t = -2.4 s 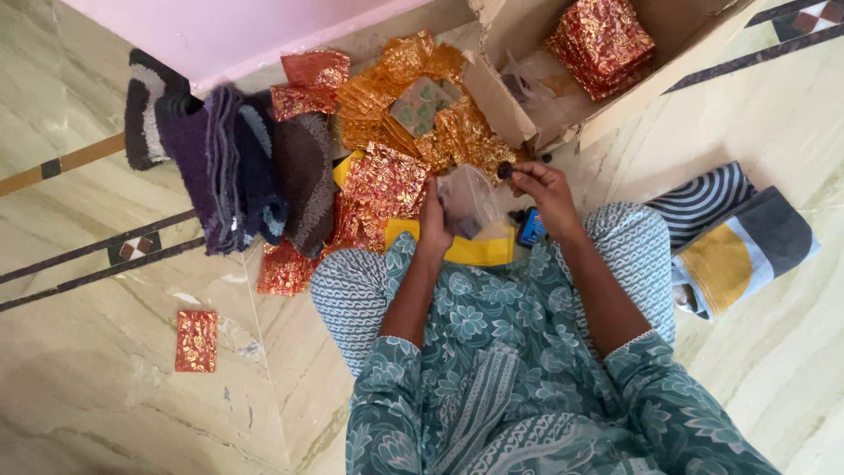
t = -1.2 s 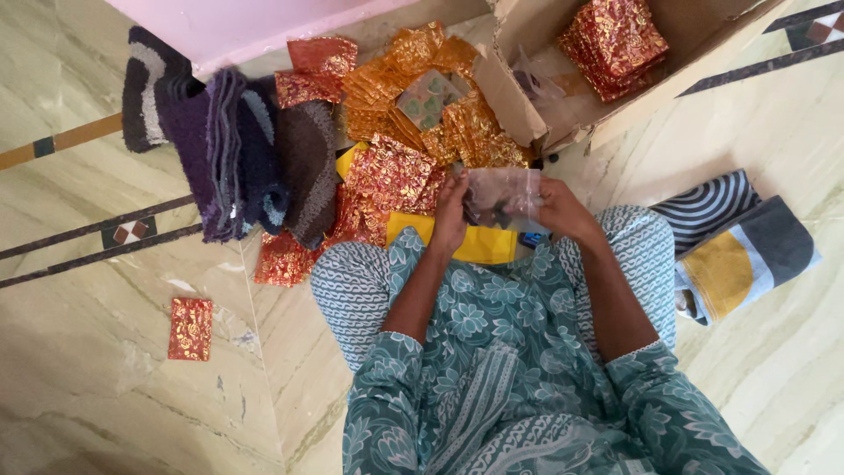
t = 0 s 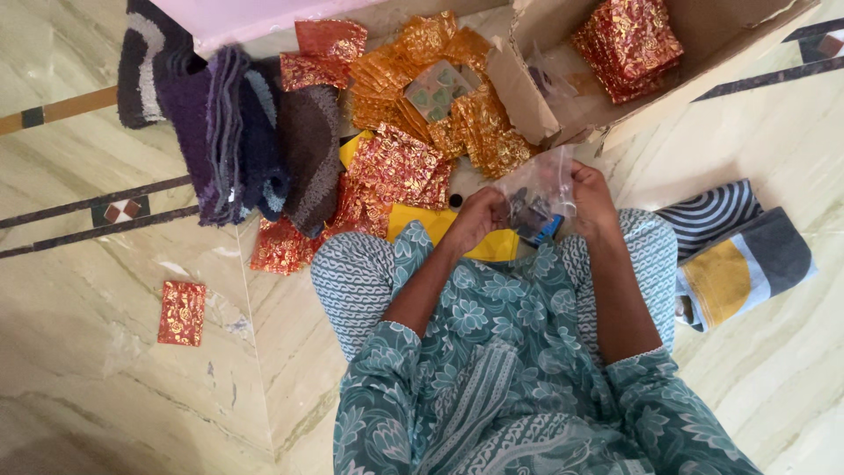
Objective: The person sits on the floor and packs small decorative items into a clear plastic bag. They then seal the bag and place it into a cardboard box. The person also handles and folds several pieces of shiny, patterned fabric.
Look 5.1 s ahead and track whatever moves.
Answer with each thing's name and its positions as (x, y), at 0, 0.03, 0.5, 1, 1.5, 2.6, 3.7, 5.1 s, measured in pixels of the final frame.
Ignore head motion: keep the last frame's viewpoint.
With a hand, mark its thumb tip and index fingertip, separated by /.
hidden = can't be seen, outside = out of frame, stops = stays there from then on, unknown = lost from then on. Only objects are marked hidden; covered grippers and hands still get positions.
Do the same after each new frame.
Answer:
clear plastic zip bag: (535, 193) (536, 193) (533, 191) (524, 188) (520, 190) (471, 186) (496, 182) (485, 172)
left hand: (502, 193)/(498, 202) (502, 196)/(501, 200) (511, 204)/(516, 187) (499, 192)/(502, 180) (475, 172)/(505, 175) (443, 164)/(469, 159) (452, 162)/(475, 170) (439, 161)/(458, 162)
right hand: (549, 177)/(544, 163) (548, 178)/(543, 164) (545, 175)/(540, 158) (543, 176)/(540, 157) (544, 181)/(540, 161) (512, 198)/(512, 187) (530, 195)/(533, 175) (540, 176)/(543, 155)

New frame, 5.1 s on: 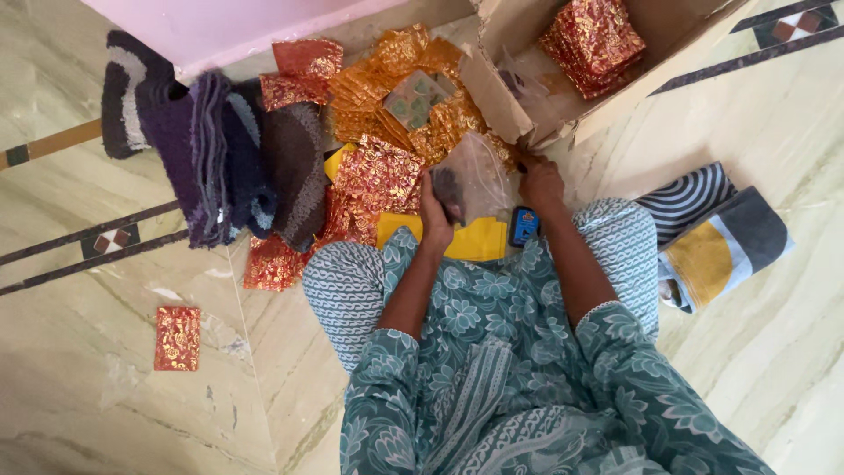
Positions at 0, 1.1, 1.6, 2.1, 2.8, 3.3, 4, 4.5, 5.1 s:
clear plastic zip bag: (470, 179) (464, 183) (460, 185) (460, 182) (461, 186) (452, 184) (453, 181) (456, 181) (466, 189)
round black button: (521, 166) (521, 166) (521, 166) (521, 166) hidden hidden (497, 168) (506, 157) (477, 185)
small black bead: (540, 164) (540, 164) (540, 164) (523, 175) (503, 150) hidden hidden hidden hidden
left hand: (424, 172)/(442, 171) (415, 177)/(440, 185) (411, 182)/(438, 184) (415, 180)/(438, 182) (419, 177)/(442, 181) (408, 183)/(433, 186) (409, 180)/(432, 180) (412, 179)/(436, 184) (422, 175)/(447, 184)
right hand: (525, 180)/(527, 159) (486, 208)/(480, 185) (499, 197)/(499, 186) (524, 175)/(522, 170) (513, 158)/(509, 152) (511, 181)/(501, 167) (506, 167)/(499, 157) (517, 157)/(508, 144) (491, 188)/(489, 178)

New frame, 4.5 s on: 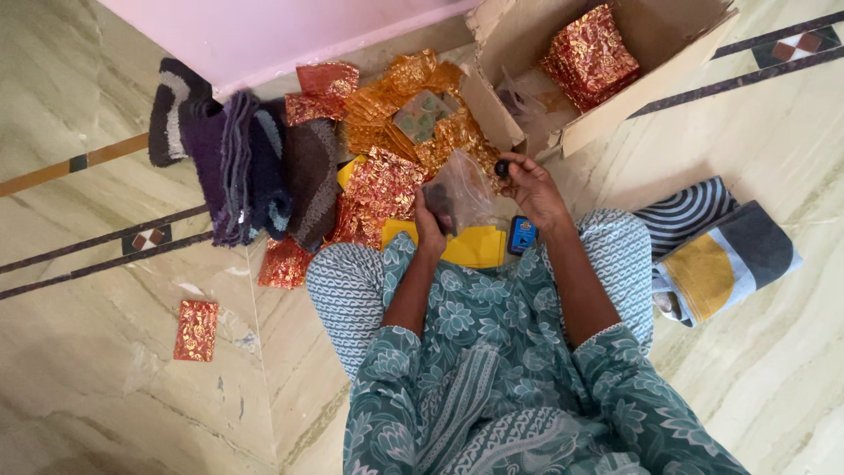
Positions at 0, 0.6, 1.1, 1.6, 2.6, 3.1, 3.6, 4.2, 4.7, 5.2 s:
clear plastic zip bag: (458, 191) (465, 198) (467, 198) (431, 182) (460, 192) (471, 204) (450, 188) (453, 186) (459, 191) (465, 195)
small blue and black box: (521, 235) (521, 235) (521, 235) (521, 235) (521, 235) (521, 235) (519, 242) (503, 202) (518, 179) (504, 174)
round black button: (502, 168) (477, 196) hidden hidden hidden hidden hidden hidden hidden hidden
left hand: (415, 189)/(438, 194) (424, 184)/(448, 194) (425, 184)/(450, 183) (398, 186)/(417, 174) (420, 183)/(440, 185) (436, 185)/(458, 188) (412, 186)/(433, 177) (413, 187)/(431, 181) (417, 185)/(437, 186) (422, 186)/(442, 190)
right hand: (512, 168)/(504, 156) (486, 197)/(485, 187) (492, 183)/(486, 172) (459, 237)/(447, 228) (497, 179)/(499, 162) (483, 206)/(475, 198) (506, 224)/(528, 212) (509, 202)/(499, 176) (540, 160)/(523, 165) (510, 173)/(526, 150)

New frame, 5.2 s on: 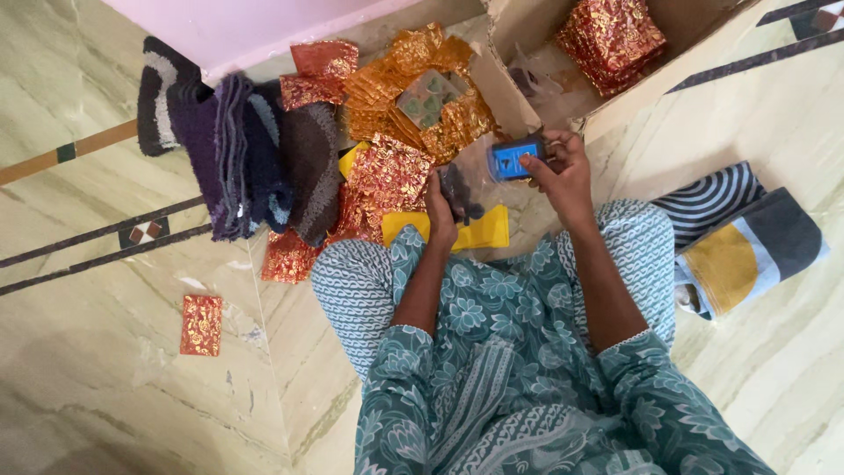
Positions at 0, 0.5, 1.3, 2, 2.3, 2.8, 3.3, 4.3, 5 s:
clear plastic zip bag: (475, 181) (485, 191) (481, 186) (470, 174) (494, 169) (508, 179) (507, 191) (521, 195) (528, 188)
small blue and black box: (517, 158) (497, 195) (489, 185) (470, 181) (492, 169) (508, 181) (512, 200) (525, 202) (528, 195)
left hand: (430, 172)/(451, 175) (446, 174)/(464, 179) (440, 169)/(461, 168) (431, 172)/(452, 166) (451, 173)/(455, 162) (474, 170)/(475, 163) (476, 173)/(479, 175) (508, 199)/(508, 192) (511, 191)/(510, 185)
right hand: (526, 158)/(542, 133) (511, 185)/(511, 166) (515, 165)/(530, 140) (503, 182)/(503, 171) (517, 168)/(517, 162) (534, 161)/(533, 159) (543, 172)/(539, 166) (534, 179)/(534, 177) (543, 175)/(543, 172)

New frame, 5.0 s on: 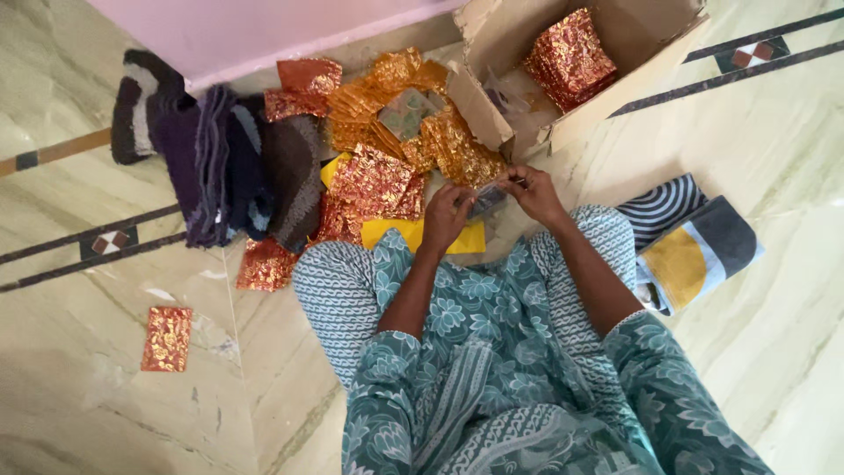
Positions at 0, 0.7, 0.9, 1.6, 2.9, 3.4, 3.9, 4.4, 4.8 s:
right hand: (501, 185)/(501, 183) (502, 188)/(501, 182) (502, 189)/(501, 184) (498, 190)/(498, 187) (515, 177)/(517, 176) (513, 179)/(515, 177) (507, 181)/(509, 180) stops

